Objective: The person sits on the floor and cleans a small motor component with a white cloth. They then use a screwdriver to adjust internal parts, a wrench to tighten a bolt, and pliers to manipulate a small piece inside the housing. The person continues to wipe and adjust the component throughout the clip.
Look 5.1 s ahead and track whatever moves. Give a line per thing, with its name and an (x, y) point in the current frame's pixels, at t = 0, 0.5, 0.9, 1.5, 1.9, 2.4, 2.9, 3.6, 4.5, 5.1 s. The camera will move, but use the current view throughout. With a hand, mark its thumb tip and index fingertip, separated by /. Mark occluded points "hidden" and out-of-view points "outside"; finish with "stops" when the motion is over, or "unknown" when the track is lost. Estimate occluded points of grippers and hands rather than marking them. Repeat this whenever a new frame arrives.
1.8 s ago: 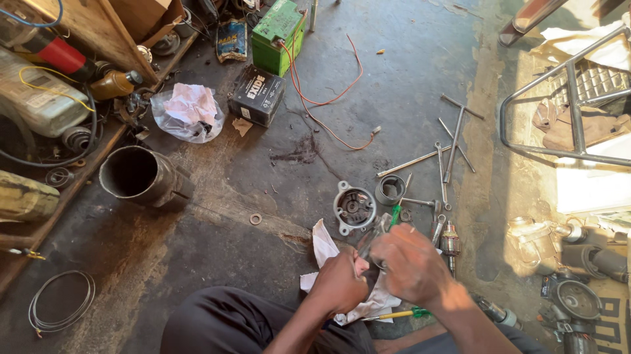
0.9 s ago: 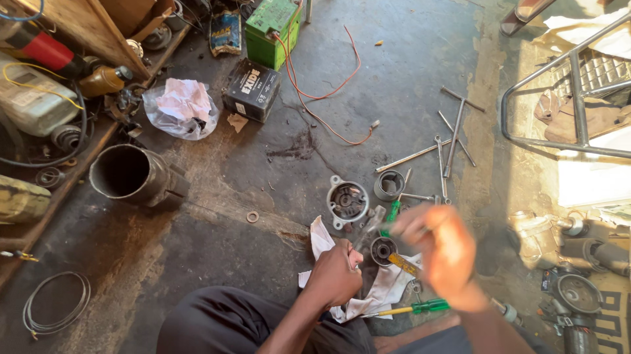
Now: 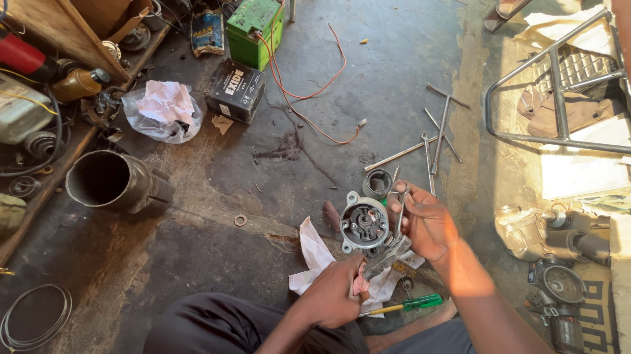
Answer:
round silver motor end housing: (364, 223) (329, 205) (359, 218) (365, 227) (368, 233) (377, 246) (363, 239) (323, 204) (362, 228) (373, 242)
pink-handled pliers: (366, 272) (345, 247) (361, 264) (366, 274) (366, 278) (366, 285) (361, 282) (338, 247) (353, 265) (362, 284)
small steel wrench: (400, 216) (356, 235) (409, 210) (404, 221) (395, 230) (405, 259) (398, 230) (342, 248) (410, 219) (402, 234)
left hand: (362, 292)/(362, 273) (346, 274)/(341, 258) (352, 285)/(355, 263) (362, 291)/(360, 276) (359, 295)/(360, 281) (354, 304)/(355, 298) (359, 292)/(352, 285) (349, 274)/(333, 254) (345, 282)/(344, 265) (355, 299)/(354, 284)
right hand: (409, 198)/(405, 189) (365, 279)/(354, 271) (443, 184)/(443, 180) (420, 185)/(410, 184) (392, 200)/(382, 200) (378, 208)/(371, 211) (402, 213)/(398, 205) (338, 295)/(332, 281) (442, 202)/(438, 181) (400, 206)/(395, 199)

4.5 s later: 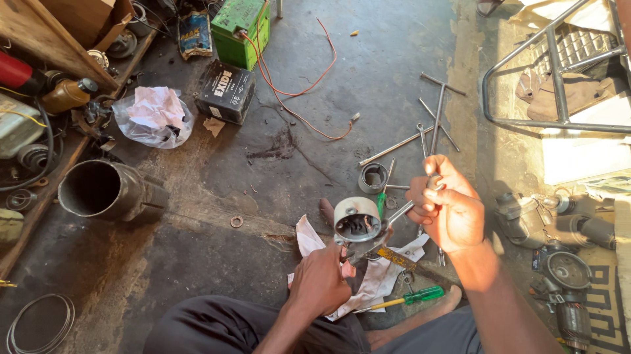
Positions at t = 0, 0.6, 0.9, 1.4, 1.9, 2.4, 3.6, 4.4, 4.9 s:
round silver motor end housing: (357, 221) (368, 234) (374, 245) (361, 233) (362, 238) (339, 214) (323, 196) (310, 192) (351, 211)
pink-handled pliers: (350, 259) (359, 276) (359, 283) (354, 274) (353, 278) (345, 264) (340, 245) (327, 236) (349, 254)
small steel wrench: (403, 209) (397, 226) (398, 225) (400, 225) (393, 252) (381, 218) (355, 223) (355, 222) (403, 210)
left hand: (343, 275)/(341, 259) (353, 292)/(352, 277) (352, 296)/(347, 285) (341, 294)/(343, 283) (348, 292)/(343, 283) (342, 283)/(345, 269) (339, 266)/(333, 253) (336, 258)/(327, 249) (346, 268)/(340, 258)
right hand: (434, 191)/(430, 170) (394, 198)/(390, 191) (375, 216)/(364, 207) (405, 190)/(400, 189) (372, 206)/(362, 209) (387, 200)/(385, 200) (347, 274)/(346, 263) (360, 254)/(356, 247) (443, 161)/(426, 174)

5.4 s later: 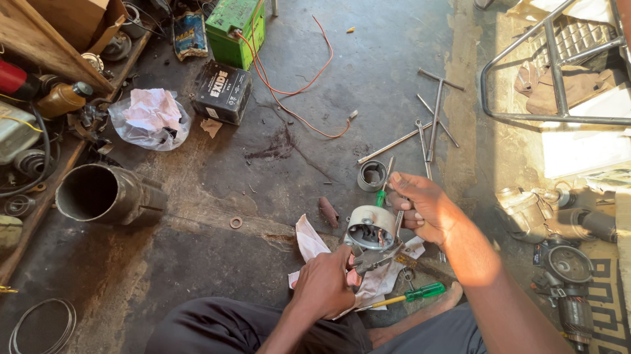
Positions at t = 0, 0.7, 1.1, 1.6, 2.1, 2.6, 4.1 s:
round silver motor end housing: (371, 228) (221, 217) (221, 217) (168, 162) (273, 173) (372, 224) (338, 258)
pink-handled pliers: (358, 266) (337, 247) (336, 253) (334, 257) (334, 257) (334, 257) (342, 249)
small steel wrench: (399, 219) (374, 212) (383, 200) (375, 222) (363, 230) (362, 235) (386, 264)
left hand: (349, 286)/(347, 265) (339, 261)/(332, 249) (340, 261)/(328, 247) (213, 160)/(193, 154) (275, 183)/(259, 150) (333, 255)/(319, 180) (346, 232)/(319, 186)
right hand: (395, 176)/(395, 189) (366, 233)/(381, 229) (373, 211)/(370, 199) (370, 228)/(374, 215) (358, 248)/(365, 238) (373, 230)/(361, 257) (333, 259)/(335, 268)

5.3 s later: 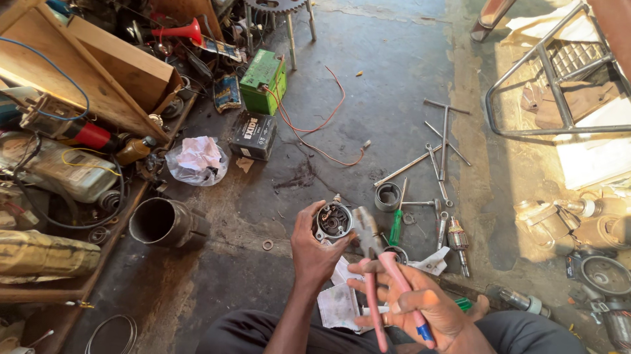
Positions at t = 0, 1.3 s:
round silver motor end housing: (333, 221) (347, 232)
pink-handled pliers: (379, 261) (367, 266)
left hand: (352, 235)/(324, 202) (358, 243)/(344, 212)
right hand: (398, 303)/(364, 267) (377, 309)/(364, 291)

